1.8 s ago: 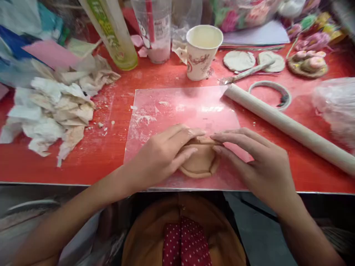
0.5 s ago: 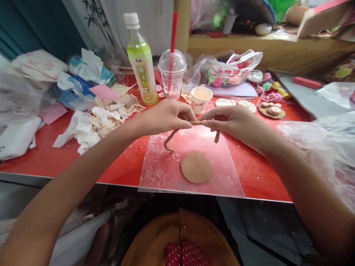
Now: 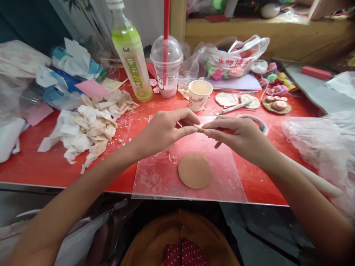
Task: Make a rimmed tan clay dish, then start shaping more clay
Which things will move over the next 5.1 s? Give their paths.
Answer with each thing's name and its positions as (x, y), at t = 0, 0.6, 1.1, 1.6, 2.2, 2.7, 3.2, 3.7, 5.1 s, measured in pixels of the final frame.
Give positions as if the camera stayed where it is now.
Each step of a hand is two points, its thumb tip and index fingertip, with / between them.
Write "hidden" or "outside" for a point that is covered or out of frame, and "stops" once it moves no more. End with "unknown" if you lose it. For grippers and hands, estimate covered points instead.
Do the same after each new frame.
tan clay coil: (200, 130) (200, 132) (199, 134) (198, 123) (193, 126) stops
left hand: (196, 129)/(201, 128) (200, 135)/(200, 132) (200, 140)/(204, 128) (192, 127)/(191, 125) (172, 104)/(173, 106) (169, 105)/(170, 107) stops
right hand: (204, 134)/(197, 133) (202, 136)/(194, 133) (202, 137)/(195, 137) (204, 124)/(203, 128) (211, 83)/(205, 77) (214, 77)/(204, 73) (204, 154)/(190, 143) (213, 161)/(200, 150) (210, 87)/(199, 71)

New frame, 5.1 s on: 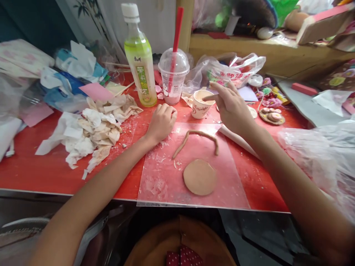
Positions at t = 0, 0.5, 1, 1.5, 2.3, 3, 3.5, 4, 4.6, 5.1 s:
right hand: (217, 98)/(207, 82) (213, 167)/(197, 150) (214, 189)/(191, 178) (206, 98)/(203, 92) (234, 196)/(220, 177) (210, 90)/(205, 84) (209, 134)/(193, 123) (212, 206)/(194, 188) (245, 134)/(225, 120) (201, 83)/(199, 79)

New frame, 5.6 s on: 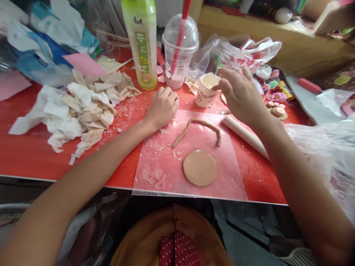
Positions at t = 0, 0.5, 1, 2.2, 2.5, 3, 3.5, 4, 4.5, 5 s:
tan clay coil: (198, 122) (198, 122) (198, 122) (198, 122) (198, 122) (198, 122) (204, 121) (233, 138) (208, 149) (205, 150)
left hand: (177, 101)/(176, 104) (176, 101)/(176, 105) (177, 101)/(177, 105) (177, 101)/(179, 106) (178, 101)/(180, 106) (180, 101)/(181, 104) (202, 122)/(199, 121) (231, 137)/(231, 138) (204, 148)/(205, 150) (202, 148)/(200, 150)
right hand: (220, 80)/(218, 72) (241, 195)/(231, 165) (215, 213)/(211, 182) (216, 165)/(205, 146) (235, 192)/(223, 168) (207, 173)/(192, 156) (211, 126)/(207, 121) (245, 150)/(240, 144) (219, 157)/(215, 152) (216, 156)/(215, 150)

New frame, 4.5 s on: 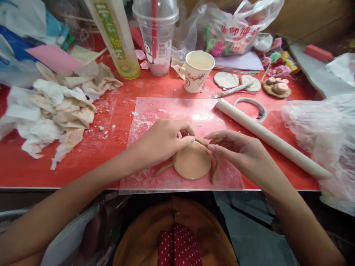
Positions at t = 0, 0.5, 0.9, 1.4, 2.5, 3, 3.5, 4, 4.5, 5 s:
tan clay coil: (197, 140) (196, 141) (195, 141) (193, 141) (193, 141) (193, 141) (206, 148) (191, 141) stops
left hand: (192, 139)/(194, 141) (191, 139)/(190, 141) (192, 138)/(191, 141) (189, 139)/(188, 140) (189, 140)/(188, 141) (189, 138)/(188, 139) (203, 161)/(202, 159) (204, 186)/(202, 181) (200, 179)/(202, 177) (201, 178)/(200, 183)
right hand: (209, 148)/(205, 142) (207, 146)/(206, 140) (222, 161)/(217, 144) (213, 185)/(213, 171) (196, 184)/(195, 167) (212, 182)/(206, 167) (219, 176)/(215, 161) (217, 174)/(213, 156) (216, 175)/(211, 159) (218, 179)/(212, 166)

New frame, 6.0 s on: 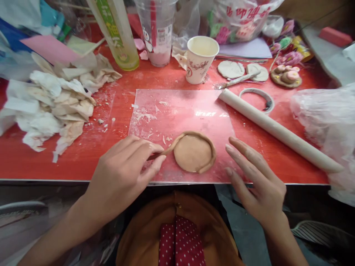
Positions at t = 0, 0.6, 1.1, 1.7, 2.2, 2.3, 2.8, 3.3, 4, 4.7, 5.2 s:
left hand: (164, 159)/(163, 155) (162, 168)/(164, 160) (169, 186)/(181, 170) (184, 174)/(187, 167) (186, 173)/(192, 168) (187, 174)/(192, 168) (190, 175)/(192, 170) (193, 172)/(195, 167) (177, 172)/(185, 162) (186, 174)/(191, 169) (190, 177)/(191, 168)
right hand: (225, 169)/(227, 148) (202, 144)/(194, 120) (211, 148)/(204, 126) (217, 184)/(209, 177) (215, 183)/(208, 174) (213, 181)/(208, 172) (211, 168)/(204, 167) (207, 171)/(203, 170) (205, 171)/(201, 171) (207, 171)/(202, 172) (206, 171)/(204, 171)

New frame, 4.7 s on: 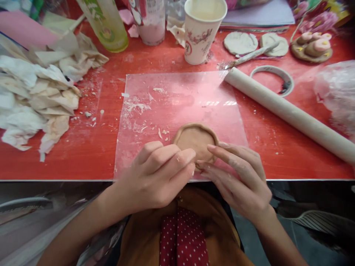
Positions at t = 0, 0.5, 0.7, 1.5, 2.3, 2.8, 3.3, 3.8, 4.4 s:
small tan clay scrap: hidden hidden hidden hidden hidden (223, 178) (215, 186) (230, 189) (214, 190)
left hand: (184, 172)/(190, 166) (189, 175)/(190, 165) (192, 174)/(196, 164) (190, 175)/(192, 160) (192, 176)/(194, 165) (187, 174)/(194, 160) (188, 172)/(192, 162) (190, 173)/(194, 163) (166, 165)/(183, 157)
right hand: (208, 168)/(203, 170) (208, 168)/(205, 169) (210, 169)/(205, 170) (202, 170)/(201, 166) (207, 165)/(202, 165) (223, 179)/(214, 173) (218, 186)/(208, 183) (227, 189)/(214, 184) (218, 188)/(208, 186)

